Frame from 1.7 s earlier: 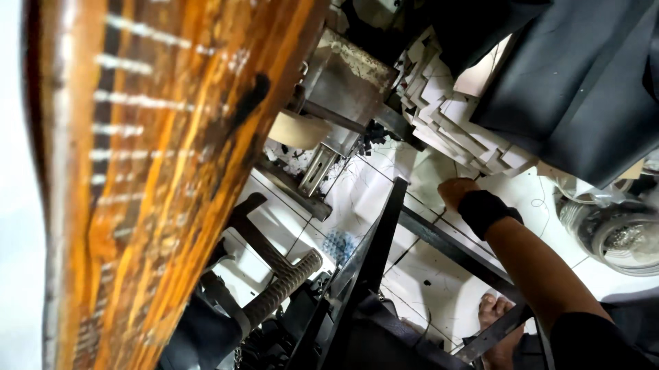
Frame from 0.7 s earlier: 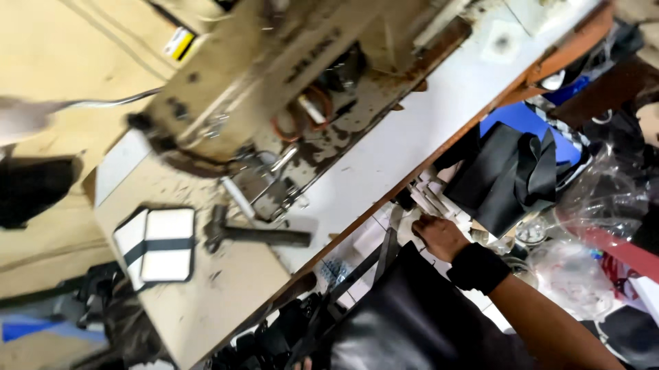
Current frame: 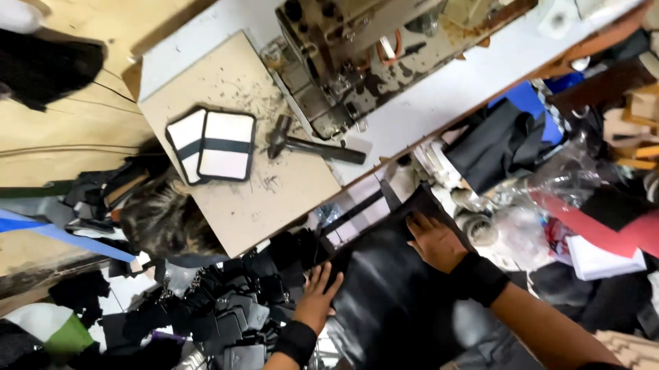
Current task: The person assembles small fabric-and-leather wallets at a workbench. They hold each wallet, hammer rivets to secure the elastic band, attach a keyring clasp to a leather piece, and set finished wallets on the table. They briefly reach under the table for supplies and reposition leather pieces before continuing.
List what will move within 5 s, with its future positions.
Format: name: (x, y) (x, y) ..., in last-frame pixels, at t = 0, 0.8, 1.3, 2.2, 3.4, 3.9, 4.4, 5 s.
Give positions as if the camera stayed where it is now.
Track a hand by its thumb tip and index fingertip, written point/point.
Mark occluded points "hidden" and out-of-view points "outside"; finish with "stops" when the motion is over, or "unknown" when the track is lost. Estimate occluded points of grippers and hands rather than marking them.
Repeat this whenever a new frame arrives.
black padded stool: (396, 293) (415, 292) (433, 279) (429, 273) (413, 278) (402, 270) (404, 266) (410, 277)
left hand: (332, 312)/(342, 274) (338, 296)/(346, 271) (312, 297)/(312, 279) (288, 352)/(280, 337) (264, 358)/(253, 340) (257, 364)/(253, 344) (261, 368)/(253, 353) outside
right hand: (409, 241)/(407, 218) (394, 256)/(381, 226) (402, 254)/(391, 224) (343, 275)/(347, 232) (337, 270)/(341, 232) (333, 270)/(340, 231) (340, 262)/(346, 225) (355, 268)/(358, 233)

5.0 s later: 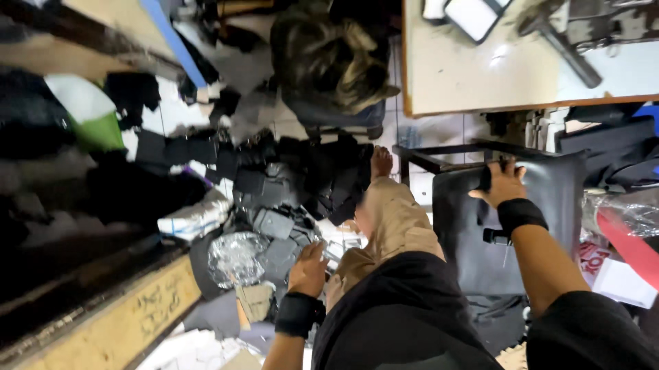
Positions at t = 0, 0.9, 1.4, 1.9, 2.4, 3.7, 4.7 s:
dark-handled hammer: (557, 43) (557, 43) (557, 43) (557, 43) (557, 43) outside outside
black padded stool: (505, 226) (555, 212) (570, 203) (574, 187) hidden (615, 203) (615, 203)
left hand: (328, 261)/(323, 243) (339, 184)/(333, 162) (423, 119)/(423, 96) (442, 117)/(445, 87) (465, 113)/(461, 76) (472, 124)/(462, 87) (464, 128)/(452, 92)
right hand: (470, 194)/(490, 164) (486, 201)/(506, 167) (498, 208)/(493, 176) (528, 180)/(520, 177) (656, 84)/(652, 90) outside outside

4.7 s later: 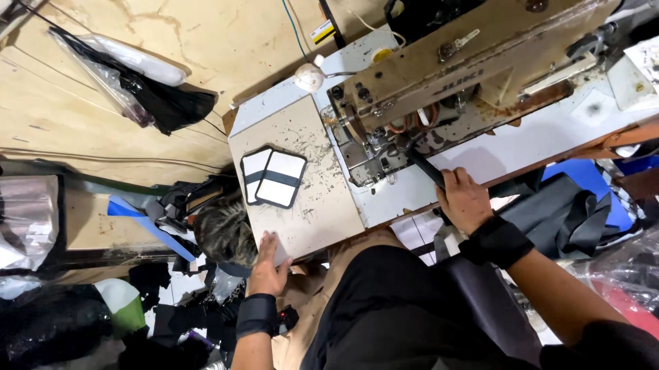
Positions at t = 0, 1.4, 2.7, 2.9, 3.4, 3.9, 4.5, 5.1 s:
dark-handled hammer: (424, 165) (429, 148) stops
black wallet with white panel and elastic band: (280, 179) (280, 179) (263, 184) (265, 178) (308, 171) (319, 175) (324, 182) (334, 179)
metal keyring clasp with black tab: (391, 177) (391, 177) hidden hidden (415, 166) (414, 167) (414, 173) (394, 163)
left hand: (290, 258)/(275, 234) (293, 252)/(277, 231) (255, 192)/(241, 194) (256, 185)/(247, 182) (291, 178)/(282, 177) (305, 181)/(300, 181) (272, 186)/(250, 174) (329, 190)/(305, 174)
right hand: (438, 190)/(444, 174) (400, 192)/(394, 172) (389, 170)/(381, 163) (404, 168)/(402, 155) (414, 176)/(415, 169) (414, 176)/(413, 164) (415, 179)/(409, 168) (393, 168)/(392, 159)

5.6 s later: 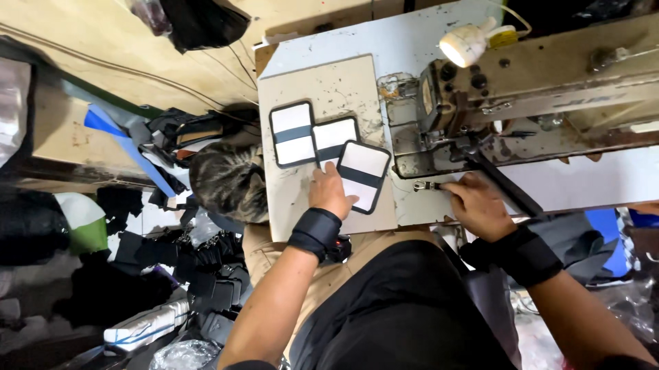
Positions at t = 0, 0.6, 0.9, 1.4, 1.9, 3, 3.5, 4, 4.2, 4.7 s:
black wallet with white panel and elastic band: (361, 177) (343, 186) (337, 200) (342, 204) (357, 225) (352, 241) stops
metal keyring clasp with black tab: (445, 187) (471, 191) (443, 193) (393, 186) (387, 201) (374, 211) stops
left hand: (356, 200)/(329, 168) (335, 197)/(332, 186) (329, 216)/(319, 194) (331, 222)/(317, 185) (344, 212)/(339, 204) (353, 218)/(357, 213) stops
right hand: (452, 196)/(441, 187) (471, 197)/(466, 183) (444, 198)/(440, 189) (392, 192)/(389, 181) (381, 207)/(377, 199) (374, 217)/(368, 206) (375, 218)/(370, 207) stops

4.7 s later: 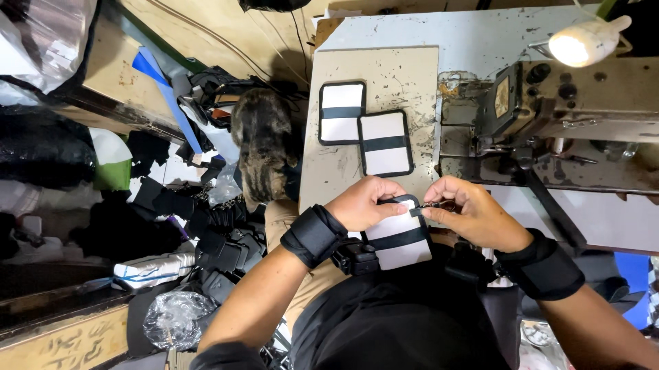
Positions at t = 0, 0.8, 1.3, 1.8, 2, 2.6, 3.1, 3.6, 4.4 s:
black wallet with white panel and elastic band: (396, 234) (400, 237) (402, 238) (400, 236) (398, 229) (396, 221) (395, 228) (391, 228) (364, 210)
metal keyring clasp with black tab: (428, 208) (432, 207) (431, 209) (430, 208) (431, 204) (429, 198) (425, 202) (423, 202) (391, 189)
left hand: (407, 209)/(410, 206) (411, 214)/(413, 209) (409, 215)/(412, 210) (410, 214)/(411, 208) (401, 211)/(404, 202) (398, 205)/(399, 192) (395, 209)/(398, 199) (390, 210)/(393, 200) (366, 196)/(369, 183)
right hand: (425, 214)/(424, 201) (425, 215)/(424, 201) (421, 220)/(419, 198) (422, 215)/(418, 193) (424, 212)/(421, 189) (425, 209)/(422, 181) (427, 213)/(421, 182) (421, 209)/(415, 186) (427, 185)/(404, 177)

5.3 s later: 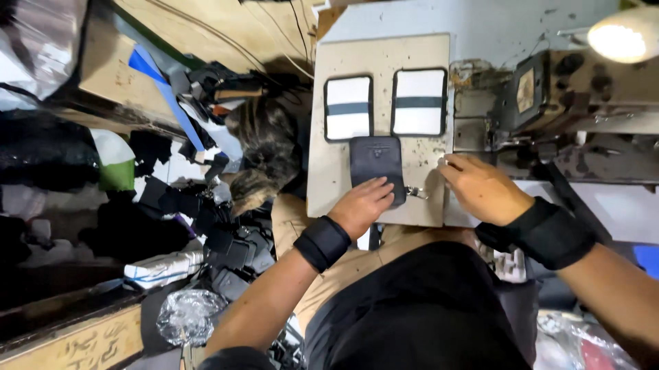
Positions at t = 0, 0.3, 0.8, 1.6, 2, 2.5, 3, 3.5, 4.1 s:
dark-handled hammer: (573, 200) (573, 200) (573, 200) (561, 175) (561, 178) (422, 188) (415, 195) (417, 201) (415, 191)
left hand: (385, 204)/(393, 196) (387, 213)/(398, 199) (395, 214)/(407, 196) (393, 212)/(407, 191) (390, 218)/(405, 195) (385, 215)/(400, 196) (383, 216)/(393, 202) stops
right hand: (448, 184)/(438, 170) (444, 208)/(430, 195) (434, 211)/(417, 198) (546, 194)/(571, 172) (558, 191)/(575, 184) (434, 204)/(426, 178) (436, 208)/(421, 184) (439, 213)/(421, 188) (432, 199)/(420, 178)

